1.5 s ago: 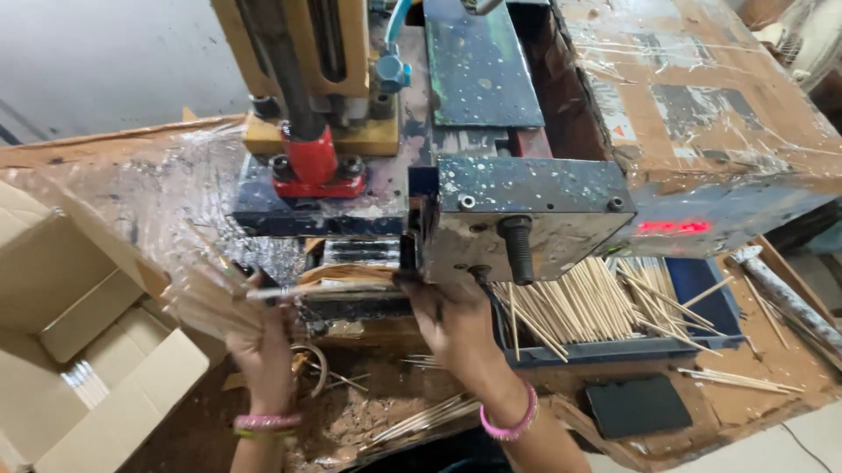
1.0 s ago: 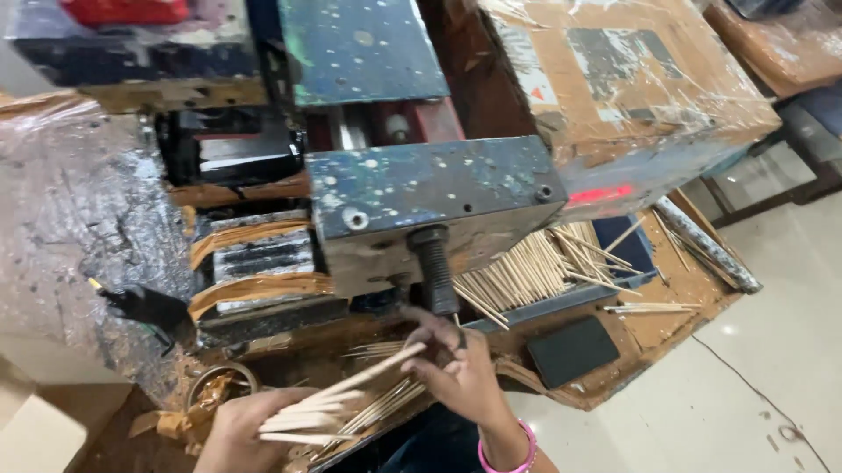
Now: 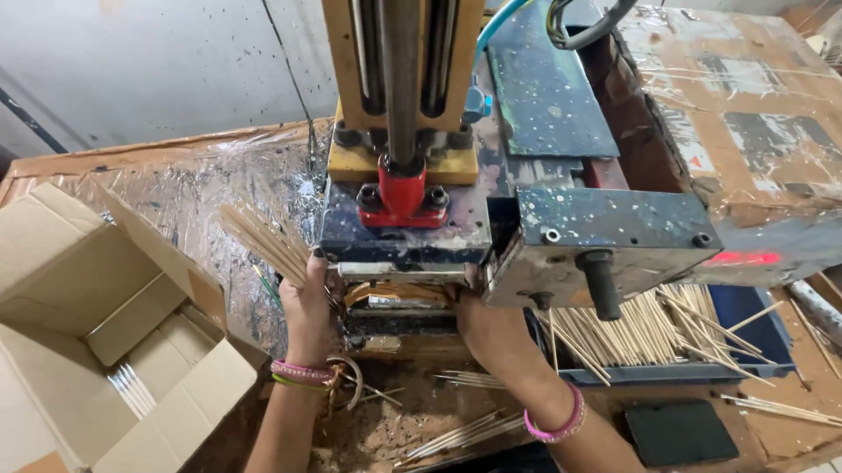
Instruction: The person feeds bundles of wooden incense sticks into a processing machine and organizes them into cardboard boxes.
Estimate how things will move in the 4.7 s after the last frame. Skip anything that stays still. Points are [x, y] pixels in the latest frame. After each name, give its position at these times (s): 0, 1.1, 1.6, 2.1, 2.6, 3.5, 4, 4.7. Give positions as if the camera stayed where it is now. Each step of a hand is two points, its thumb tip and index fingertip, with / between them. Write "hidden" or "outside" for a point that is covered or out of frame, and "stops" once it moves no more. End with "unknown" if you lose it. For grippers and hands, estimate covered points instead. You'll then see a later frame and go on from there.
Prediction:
bundle of wooden sticks: [270, 246] [297, 297] [279, 227] [255, 245] [342, 373] [293, 228] [253, 286] [362, 352]
single wooden stick: hidden [404, 341] [387, 265] [374, 259] hidden hidden hidden hidden
single wooden stick: hidden hidden hidden hidden [392, 357] [389, 268] [381, 304] hidden
left hand: [318, 258]/[328, 266] [332, 327]/[343, 327] [327, 245]/[338, 249] [309, 256]/[307, 238] [355, 390]/[360, 382] [332, 255]/[331, 276] [304, 298]/[303, 277] [366, 394]/[374, 386]
right hand: [459, 291]/[465, 284] [472, 347]/[468, 337] [457, 291]/[441, 267] [455, 280]/[460, 274] [550, 363]/[561, 337] [459, 297]/[445, 274] [482, 314]/[480, 299] [487, 368]/[481, 359]

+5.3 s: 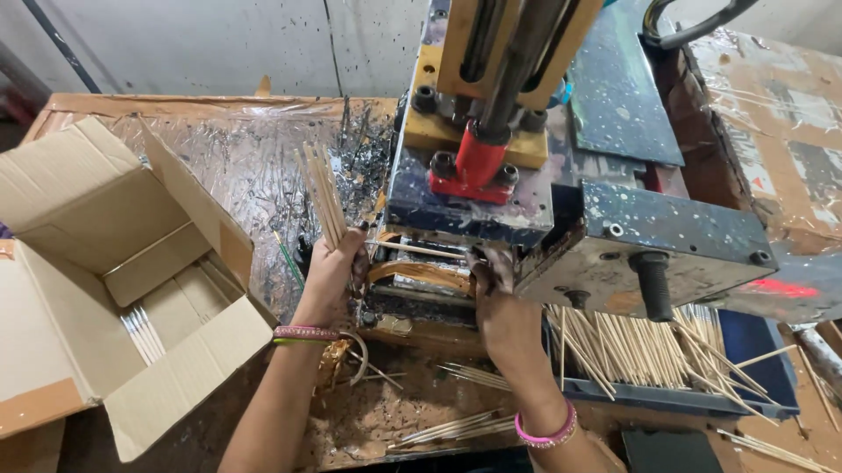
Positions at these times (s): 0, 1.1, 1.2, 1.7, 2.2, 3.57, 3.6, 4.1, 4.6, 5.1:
bundle of wooden sticks: [325, 200] [400, 360] [360, 310] [318, 194] [302, 226] [307, 192] [309, 191] [299, 288] [304, 256] [310, 219]
single wooden stick: hidden [444, 368] [433, 341] [414, 245] [402, 249] hidden hidden hidden hidden hidden
single wooden stick: hidden hidden hidden hidden hidden [408, 238] [410, 240] [393, 291] hidden hidden
left hand: [358, 231]/[357, 249] [394, 378]/[396, 370] [369, 344]/[370, 350] [356, 227]/[353, 246] [334, 249]/[343, 265] [347, 226]/[347, 246] [348, 226]/[347, 246] [311, 312]/[316, 308] [338, 446]/[347, 423] [341, 248]/[344, 274]
right hand: [480, 275]/[477, 260] [504, 364]/[499, 350] [498, 348]/[493, 338] [474, 271]/[464, 250] [474, 278]/[480, 275] [477, 269]/[464, 247] [479, 271]/[467, 250] [492, 303]/[495, 297] [536, 379]/[537, 347] [470, 283]/[446, 257]

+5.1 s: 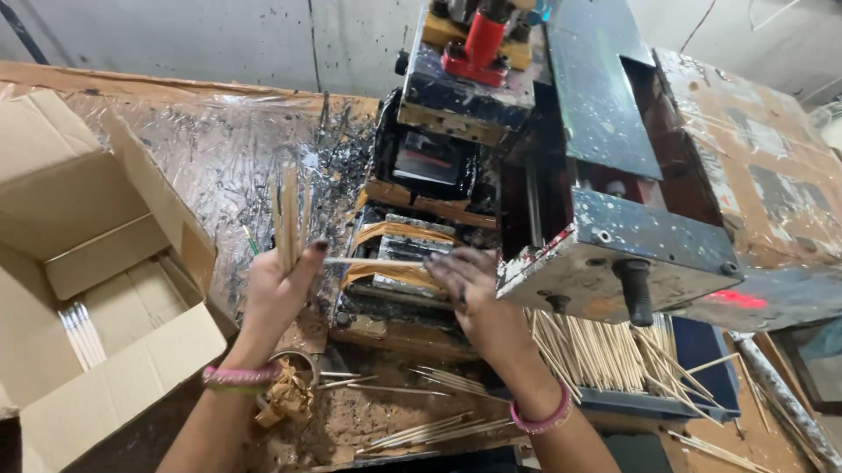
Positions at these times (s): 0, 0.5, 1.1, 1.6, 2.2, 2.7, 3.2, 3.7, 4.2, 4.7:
bundle of wooden sticks: [291, 221] [311, 203] [237, 297] [362, 304] [308, 198] [284, 236] [400, 382] [303, 191] [315, 197] [250, 296]
single wooden stick: hidden hidden hidden [427, 344] [408, 308] [392, 278] hidden hidden hidden hidden
single wooden stick: hidden hidden hidden hidden hidden hidden [450, 377] [389, 246] hidden hidden
left hand: [321, 253]/[322, 279] [345, 231]/[341, 255] [287, 327]/[299, 325] [362, 335]/[366, 349] [340, 229]/[345, 247] [308, 256]/[322, 247] [391, 372]/[400, 359] [334, 225]/[334, 254] [337, 230]/[343, 257] [291, 323]/[293, 326]
right hand: [451, 293]/[428, 267] [462, 287]/[467, 278] [588, 370]/[596, 360] [491, 352]/[486, 344] [469, 296]/[457, 270] [478, 306]/[477, 295] [507, 381]/[509, 359] [464, 284]/[449, 254] [469, 280]/[474, 278] [572, 356]/[582, 346]

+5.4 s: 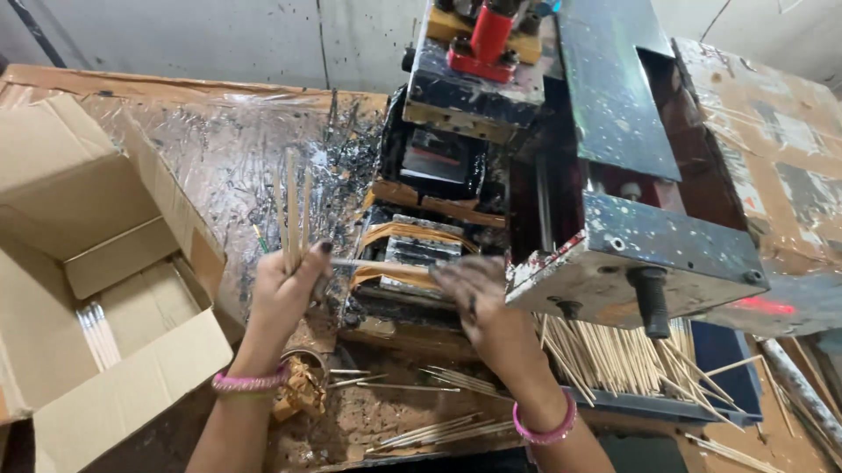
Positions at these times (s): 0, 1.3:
bundle of wooden sticks: [293, 213] [410, 361]
left hand: [322, 255]/[329, 278] [381, 367]/[394, 356]
right hand: [449, 292]/[436, 276] [507, 353]/[511, 331]

